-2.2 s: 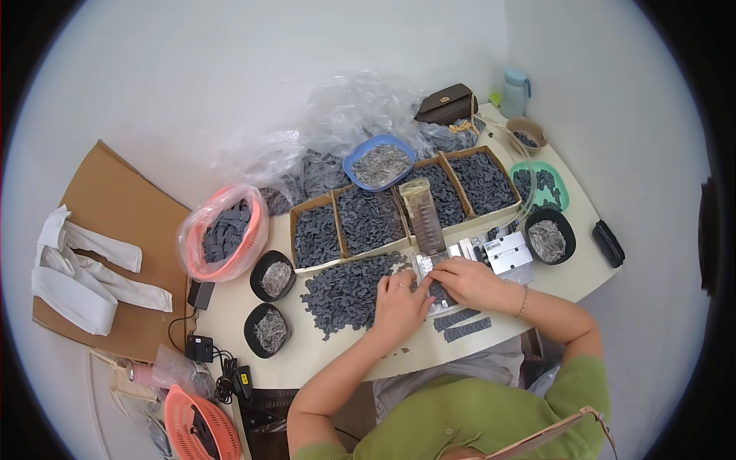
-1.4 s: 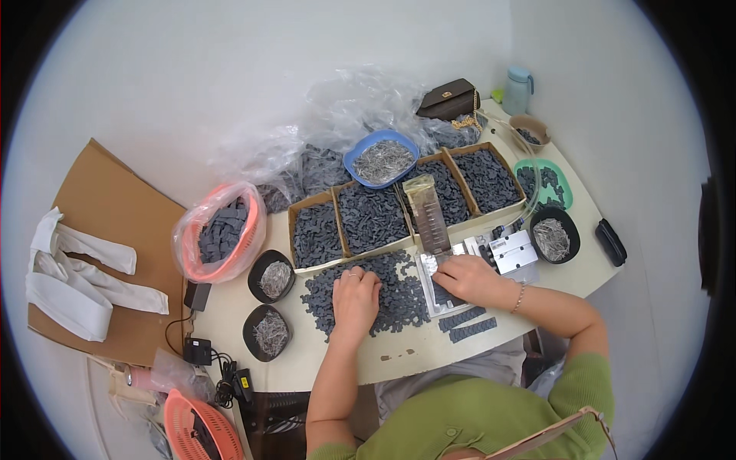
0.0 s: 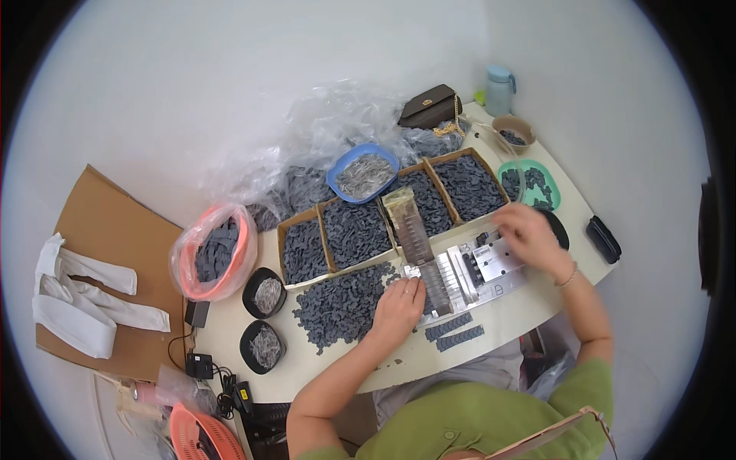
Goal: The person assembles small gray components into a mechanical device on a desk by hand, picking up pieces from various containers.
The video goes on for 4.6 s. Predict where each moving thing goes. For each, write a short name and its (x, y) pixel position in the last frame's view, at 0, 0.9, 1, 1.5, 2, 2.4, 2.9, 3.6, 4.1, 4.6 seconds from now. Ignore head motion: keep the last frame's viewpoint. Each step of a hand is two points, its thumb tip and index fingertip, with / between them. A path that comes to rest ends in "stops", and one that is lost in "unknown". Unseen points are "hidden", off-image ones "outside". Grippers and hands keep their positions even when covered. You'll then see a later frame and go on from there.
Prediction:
left hand: (418, 300)/(423, 281) (372, 286)/(371, 280) (373, 285)/(370, 277) (411, 284)/(417, 275) (415, 301)/(421, 279) (330, 305)/(331, 291) (263, 334)/(260, 335) (433, 308)/(433, 304) (422, 310)/(422, 294) (417, 277)/(415, 267)
right hand: (506, 231)/(499, 222) (529, 203)/(530, 197) (531, 201)/(532, 194) (492, 237)/(487, 228) (426, 271)/(426, 267) (443, 279)/(428, 267) (537, 242)/(538, 235) (546, 235)/(548, 233) (452, 305)/(452, 300) (461, 310)/(449, 293)

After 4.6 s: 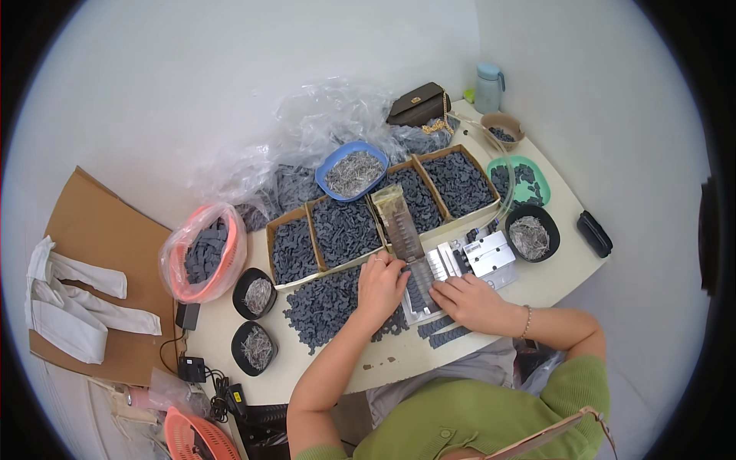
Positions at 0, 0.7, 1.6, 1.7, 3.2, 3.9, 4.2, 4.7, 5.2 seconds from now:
left hand: (406, 275)/(403, 265) (262, 280)/(260, 280) (256, 288)/(256, 283) (267, 286)/(266, 280) (419, 303)/(402, 268) (423, 303)/(410, 268) (426, 304)/(413, 269) (439, 308)/(414, 272) (439, 314)/(417, 277)
right hand: (451, 306)/(438, 290) (412, 253)/(406, 248) (369, 180)/(370, 178) (369, 180)/(370, 178) (420, 261)/(420, 257) (439, 283)/(425, 270) (440, 278)/(425, 262) (437, 267)/(425, 258) (372, 171)/(372, 169)

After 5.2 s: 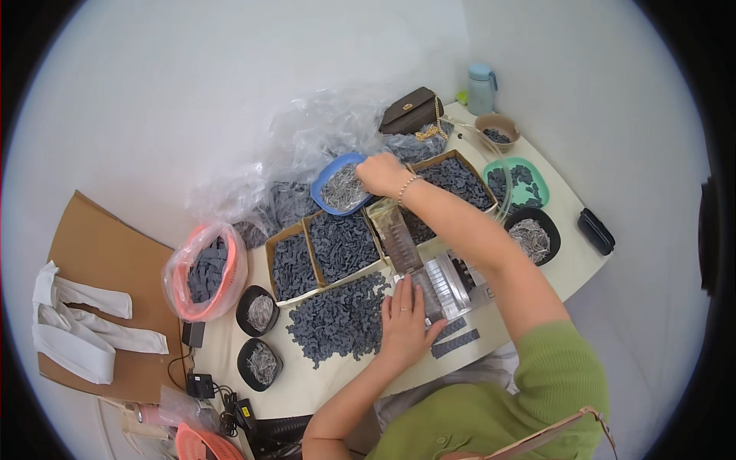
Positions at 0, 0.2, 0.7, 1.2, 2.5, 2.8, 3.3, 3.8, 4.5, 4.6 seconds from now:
hinged jig cover with taped handle: (394, 236) (394, 236) (394, 236) (394, 236) (424, 299) (423, 299) (398, 241) (395, 236) (423, 299) (424, 298)
left hand: (442, 323)/(418, 288) (442, 326)/(415, 288) (424, 326)/(399, 289) (436, 331)/(420, 295) (385, 309)/(374, 287) (385, 315)/(378, 296) (418, 327)/(417, 314) (418, 325)/(419, 311) (375, 327)/(374, 317) (379, 327)/(377, 317)
right hand: (369, 182)/(369, 180) (369, 180)/(367, 178) (394, 244)/(397, 240) (441, 292)/(433, 284) (443, 335)/(434, 331) (444, 344)/(432, 337) (408, 233)/(397, 208) (421, 257)/(404, 227) (444, 343)/(426, 333) (444, 344)/(425, 334)

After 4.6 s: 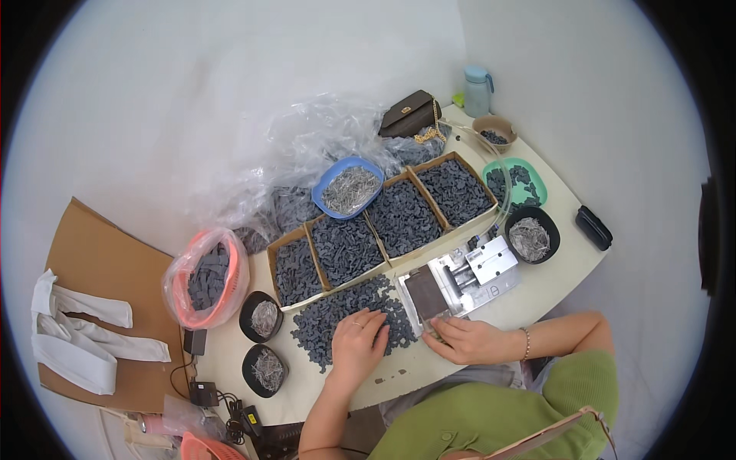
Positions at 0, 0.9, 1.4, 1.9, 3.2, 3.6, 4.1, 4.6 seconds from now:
hinged jig cover with taped handle: (428, 297) (397, 237) stops
gray link strip: hidden (415, 293) (413, 283) (408, 303) (409, 298) (367, 288) hidden hidden
left hand: (384, 328)/(382, 318) (423, 326)/(421, 320) (391, 283)/(391, 281) (402, 305)/(399, 299) (404, 303)/(404, 296) (352, 296)/(353, 292) (283, 264)/(284, 256) (355, 282)/(354, 275)
right hand: (449, 342)/(430, 333) (419, 254)/(402, 238) (421, 295)/(414, 266) (418, 300)/(418, 294) (416, 302)/(415, 295) (435, 249)/(424, 236) (465, 200)/(461, 192) (435, 289)/(424, 286)

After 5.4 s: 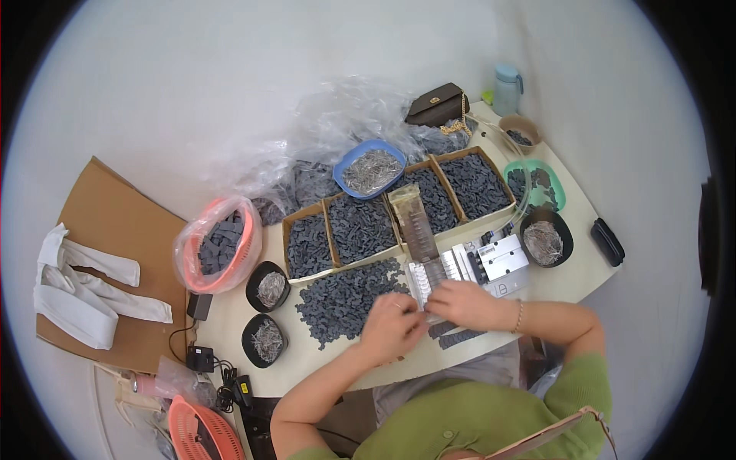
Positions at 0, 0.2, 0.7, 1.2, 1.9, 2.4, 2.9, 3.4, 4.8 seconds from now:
left hand: (420, 319)/(420, 312) (368, 254)/(369, 250) (381, 232)/(384, 225) (402, 279)/(408, 271) (438, 333)/(436, 303) (388, 309)/(387, 300) (390, 300)/(393, 294) (432, 294)/(426, 285) (421, 283)/(423, 274)
right hand: (442, 314)/(434, 305) (446, 323)/(433, 312) (445, 250)/(438, 245) (433, 204)/(432, 202) (437, 286)/(436, 280) (426, 297)/(416, 290) (438, 296)/(430, 290) (445, 277)/(434, 273) (439, 275)/(439, 271)

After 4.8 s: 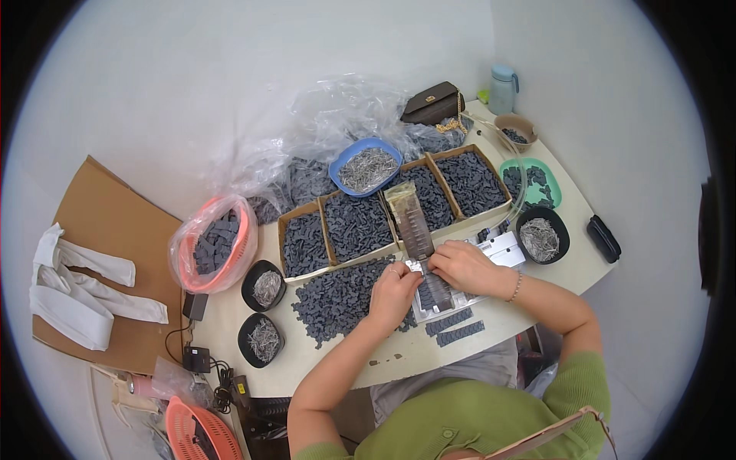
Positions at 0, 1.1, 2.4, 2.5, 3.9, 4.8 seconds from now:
left hand: (418, 281)/(420, 272) (416, 278)/(421, 269) (261, 335)/(256, 329) (261, 336)/(257, 332) (444, 329)/(438, 296) (274, 284)/(267, 275)
right hand: (436, 273)/(436, 268) (531, 185)/(530, 179) (439, 276)/(426, 266) (442, 271)/(428, 262) (455, 291)/(451, 285) (453, 301)/(439, 297)

